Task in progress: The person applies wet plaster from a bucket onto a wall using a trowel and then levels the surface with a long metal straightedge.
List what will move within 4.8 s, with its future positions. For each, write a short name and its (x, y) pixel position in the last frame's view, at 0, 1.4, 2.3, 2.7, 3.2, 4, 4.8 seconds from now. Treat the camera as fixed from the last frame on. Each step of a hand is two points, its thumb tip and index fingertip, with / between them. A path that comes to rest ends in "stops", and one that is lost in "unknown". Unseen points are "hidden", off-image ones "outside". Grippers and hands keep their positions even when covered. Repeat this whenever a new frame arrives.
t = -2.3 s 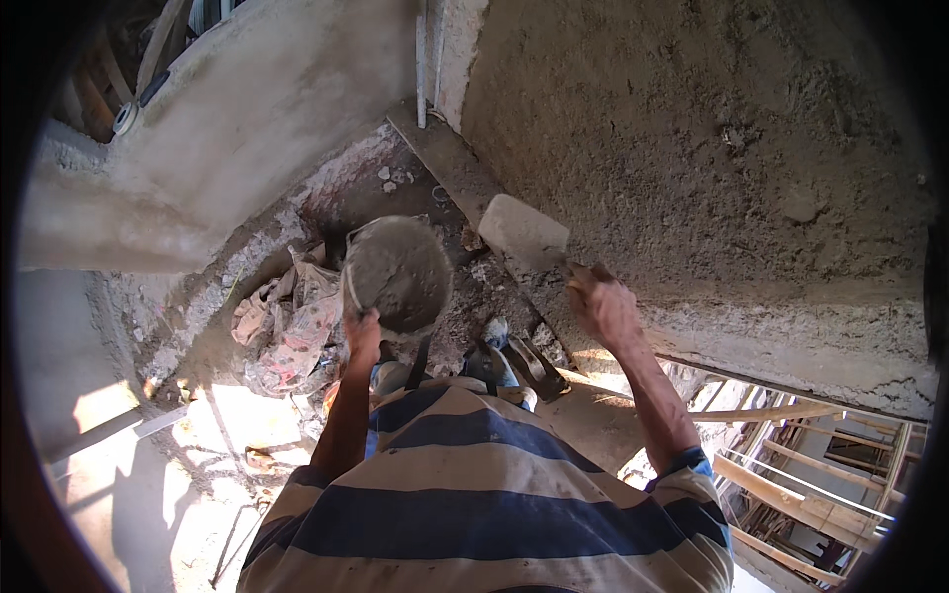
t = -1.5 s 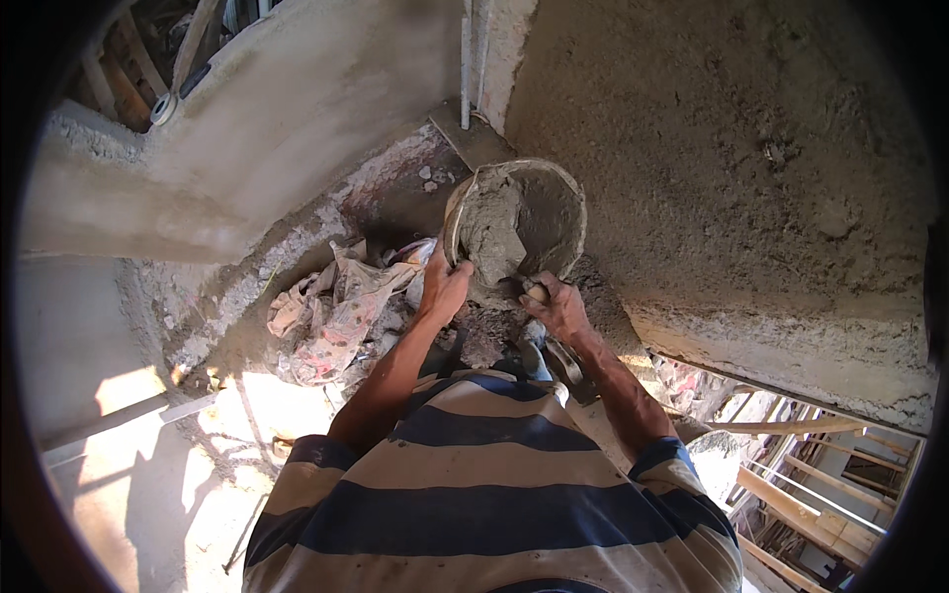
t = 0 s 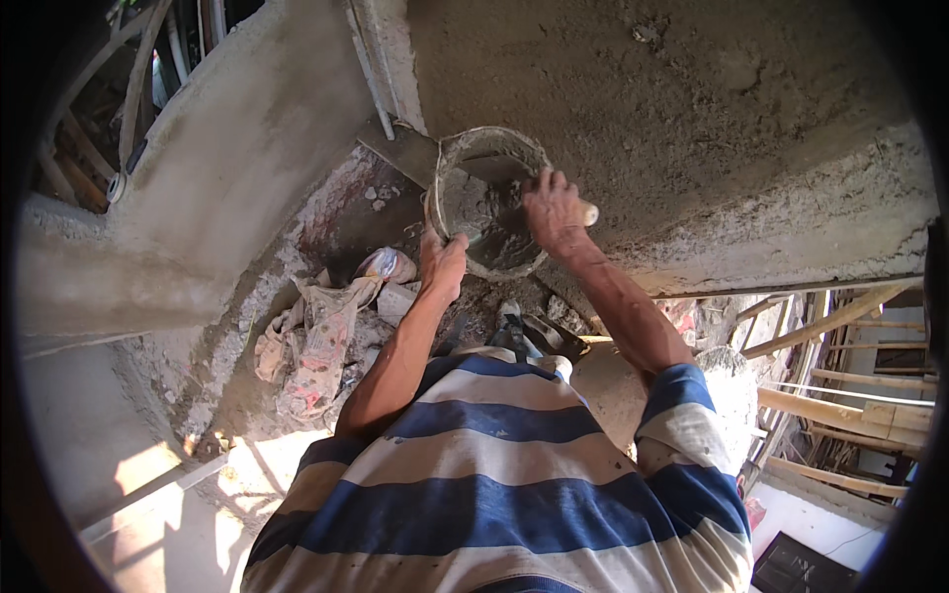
plaster-coated bucket: (489, 202) (398, 223) (292, 388) (433, 193) (433, 180) (311, 308) (349, 337)
trowel with wooden handle: (507, 205) (419, 224) outside (452, 181) (466, 165) (323, 334) (622, 255)
left hand: (456, 240)/(442, 210) (380, 277)/(363, 253) (300, 430)/(290, 424) (411, 229)/(386, 204) (385, 224)/(378, 170) (299, 361)/(298, 350) (340, 368)/(341, 364)
right hand: (538, 203)/(543, 194) (455, 250)/(458, 233) outside (484, 186)/(483, 173) (496, 200)/(497, 197) (383, 344)/(368, 326) (632, 298)/(635, 293)

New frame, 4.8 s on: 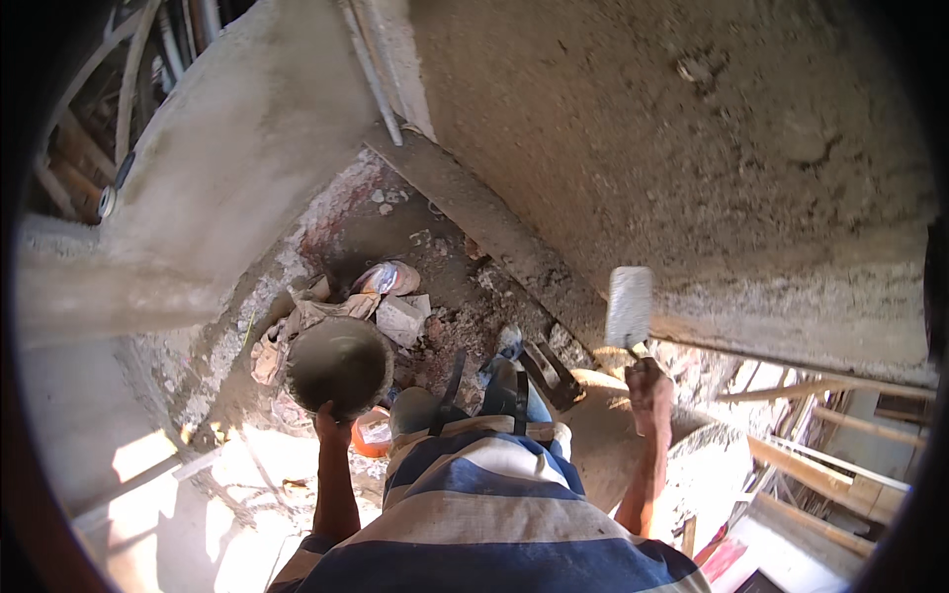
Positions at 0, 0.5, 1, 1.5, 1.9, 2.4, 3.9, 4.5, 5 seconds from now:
plaster-coated bucket: (338, 368) (386, 343) (451, 316) (500, 311) (505, 304) (519, 309) (495, 299) (417, 362) (363, 443)
trowel with wooden handle: (630, 319) (504, 392) (603, 337) (609, 341) (551, 296) (567, 288) (546, 277) (468, 279) (340, 446)
left hand: (327, 401)/(329, 393) (359, 369)/(363, 361) (435, 338)/(427, 330) (493, 325)/(480, 321) (498, 315)/(480, 310) (516, 316)/(493, 314) (483, 315)/(468, 305) (408, 387)/(396, 377) (379, 471)/(379, 467)
right hand: (633, 370)/(638, 361) (487, 413)/(485, 414) (587, 340)/(586, 349) (586, 348)/(587, 355) (548, 321)/(549, 326) (556, 311)/(555, 317) (546, 312)/(546, 307) (474, 324)/(484, 315) (364, 435)/(371, 427)

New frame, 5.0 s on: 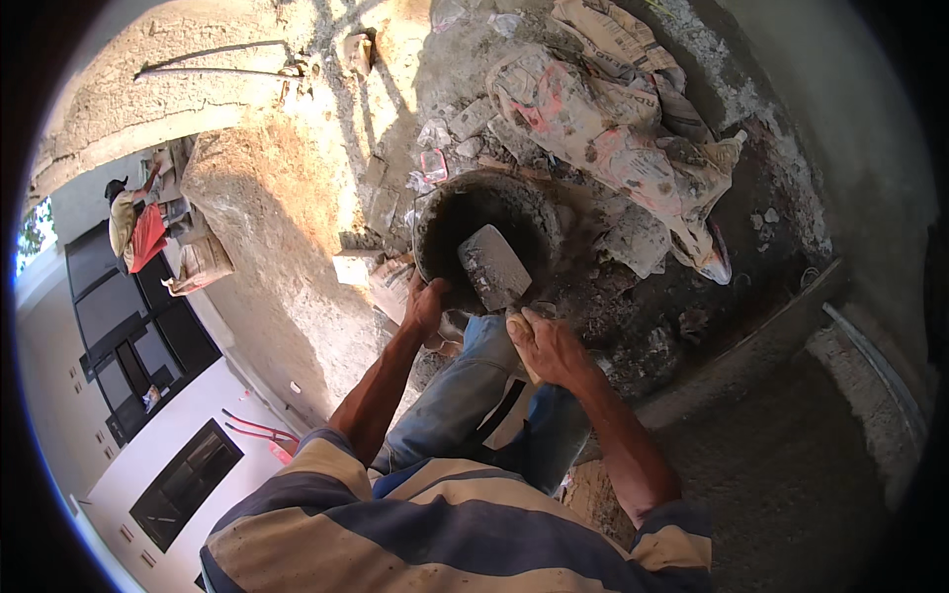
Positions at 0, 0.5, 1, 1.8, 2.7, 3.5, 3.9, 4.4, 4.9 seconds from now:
plaster-coated bucket: (485, 242) (409, 310) (440, 280) (467, 246) (445, 287) (648, 411) (678, 467) (680, 483) (674, 530)
trowel with wooden handle: (500, 277) (383, 261) (383, 261) (383, 261) (405, 304) (680, 484) (710, 474) (679, 514) (679, 553)
clear plastic cup: (520, 232) (505, 222) (504, 201) (556, 231) hidden (495, 223) stops
left hand: (443, 286)/(445, 273) (417, 357)/(417, 346) (435, 333)/(433, 323) (460, 303)/(455, 288) (443, 342)/(430, 316) (575, 437)/(595, 390) (622, 469)/(665, 424) (634, 485)/(673, 459) (655, 533)/(686, 512)
right hand: (526, 323)/(537, 318) (491, 216)/(496, 205) (484, 227)/(495, 215) (512, 257)/(534, 234) (487, 286)/(473, 270) (704, 485)/(714, 451) (679, 490)/(692, 468) (640, 535)/(649, 517) (657, 554)/(666, 546)

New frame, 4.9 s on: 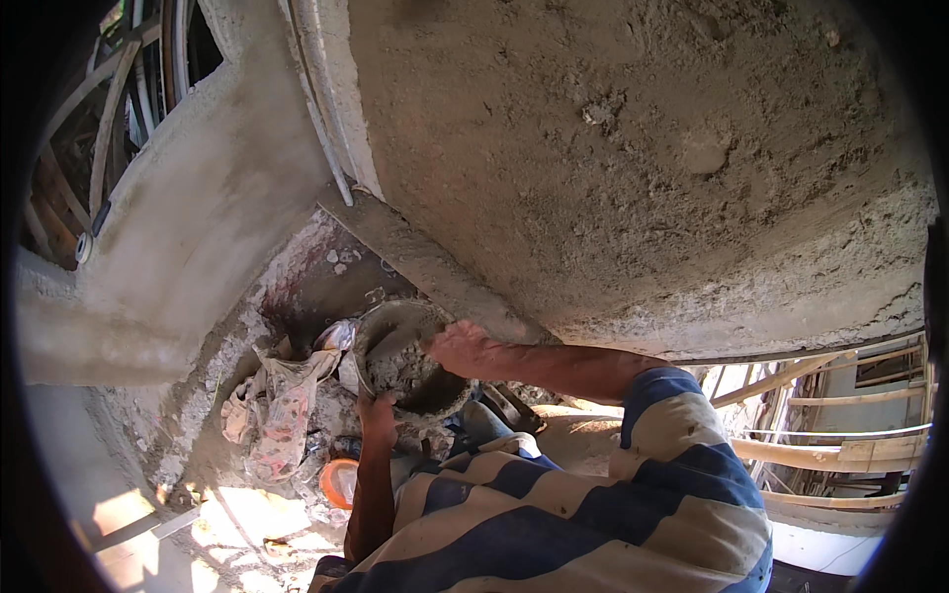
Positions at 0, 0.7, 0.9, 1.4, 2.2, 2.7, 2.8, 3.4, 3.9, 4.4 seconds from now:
plaster-coated bucket: (412, 360) (429, 358) (414, 365) (419, 382) (414, 367) (408, 374) (407, 376) (408, 375) stops
trowel with wooden handle: (408, 357) (450, 356) (407, 388) (427, 411) (419, 383) (417, 383) (417, 396) (405, 380) (426, 382) (410, 337)
left hand: (390, 396)/(379, 371) (402, 393)/(391, 374) (390, 401)/(380, 380) (397, 419)/(385, 394) (396, 405)/(381, 385) (393, 413)/(380, 390) (392, 412)/(379, 389) (395, 410)/(386, 393) (391, 412)/(381, 391) (395, 403)/(377, 380)
right hand: (449, 356)/(443, 349) (488, 367)/(481, 353) (459, 383)/(452, 379) (461, 401)/(462, 398) (468, 387)/(462, 381) (462, 377)/(459, 374) (459, 391)/(454, 390) (451, 372)/(452, 369) (456, 379)/(463, 376) (453, 346)/(458, 348)

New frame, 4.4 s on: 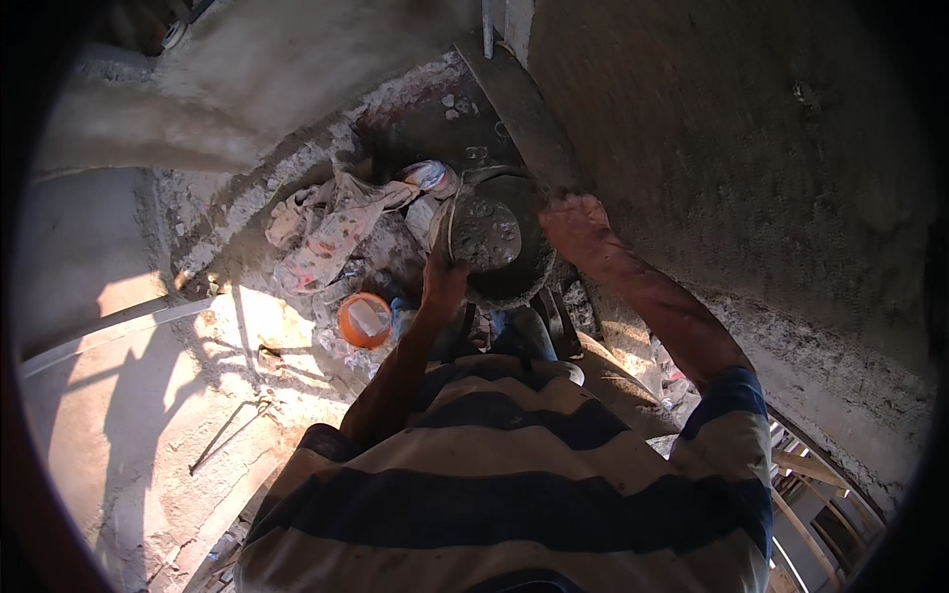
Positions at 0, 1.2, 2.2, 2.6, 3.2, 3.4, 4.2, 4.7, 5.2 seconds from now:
plaster-coated bucket: (498, 237) (302, 261) (528, 225) (494, 257) (284, 235) (250, 273) (525, 228) (464, 247) (313, 229)
trowel with wooden handle: (516, 202) (295, 265) (596, 218) (487, 273) (267, 234) (219, 279) (576, 213) (454, 265) (302, 241)
left hand: (463, 262)/(456, 230) (277, 308)/(277, 286) (485, 237)/(476, 200) (447, 263)/(446, 224) (266, 291)/(263, 263) (243, 322)/(240, 302) (475, 236)/(470, 198) (421, 249)/(426, 209) (287, 283)/(283, 253)
right hand: (552, 234)/(555, 238) (339, 304)/(343, 277) (618, 262)/(625, 257) (507, 311)/(514, 297) (316, 273)/(318, 246) (276, 284)/(274, 262) (600, 257)/(609, 239) (465, 310)/(480, 295) (362, 288)/(366, 259)

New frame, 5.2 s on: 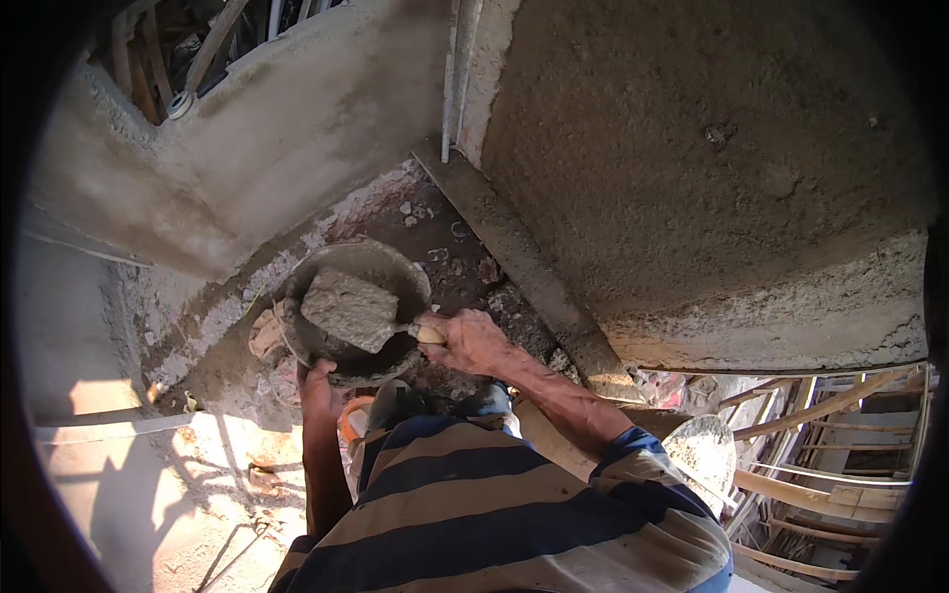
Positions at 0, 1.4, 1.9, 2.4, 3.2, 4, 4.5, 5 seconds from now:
plaster-coated bucket: (353, 311) (509, 320) (368, 322) (393, 362) (499, 324) (338, 375) (437, 297) (458, 275)
trowel with wooden handle: (363, 314) (495, 343) (375, 335) (774, 247) (488, 347) (493, 226) (519, 252) (454, 242)
left hand: (330, 364)/(319, 338) (467, 325)/(461, 284) (342, 373)/(331, 346) (377, 399)/(365, 377) (464, 329)/(464, 286) (336, 420)/(317, 404) (410, 336)/(396, 312) (414, 290)/(413, 261)
right hand: (431, 351)/(428, 326) (512, 372)/(515, 360) (444, 371)/(435, 344) (749, 295)/(751, 281) (509, 374)/(509, 363) (547, 225)/(535, 226) (575, 281)/(567, 263) (471, 277)/(474, 263)

